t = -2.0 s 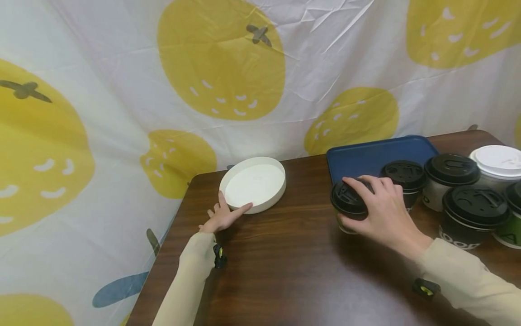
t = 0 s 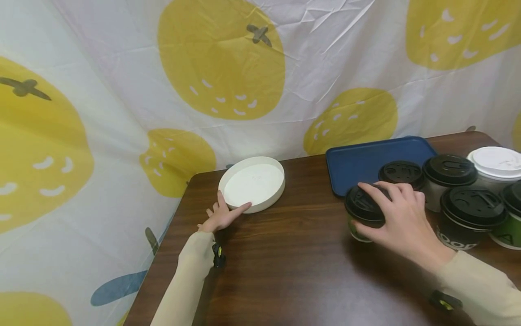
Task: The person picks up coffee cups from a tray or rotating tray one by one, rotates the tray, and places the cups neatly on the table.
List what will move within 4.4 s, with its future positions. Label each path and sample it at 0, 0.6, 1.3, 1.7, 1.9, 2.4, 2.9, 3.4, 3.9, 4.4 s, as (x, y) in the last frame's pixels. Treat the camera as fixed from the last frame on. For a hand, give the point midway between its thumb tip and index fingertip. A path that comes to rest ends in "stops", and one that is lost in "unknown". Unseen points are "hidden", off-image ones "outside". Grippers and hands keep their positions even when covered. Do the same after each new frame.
green paper coffee cup with black lid: (365, 214) (386, 215) (404, 214) (409, 213) (410, 212) (412, 214) (413, 216) stops
right hand: (346, 202) (366, 200) (383, 197) (387, 196) (388, 196) (390, 197) (391, 200) stops

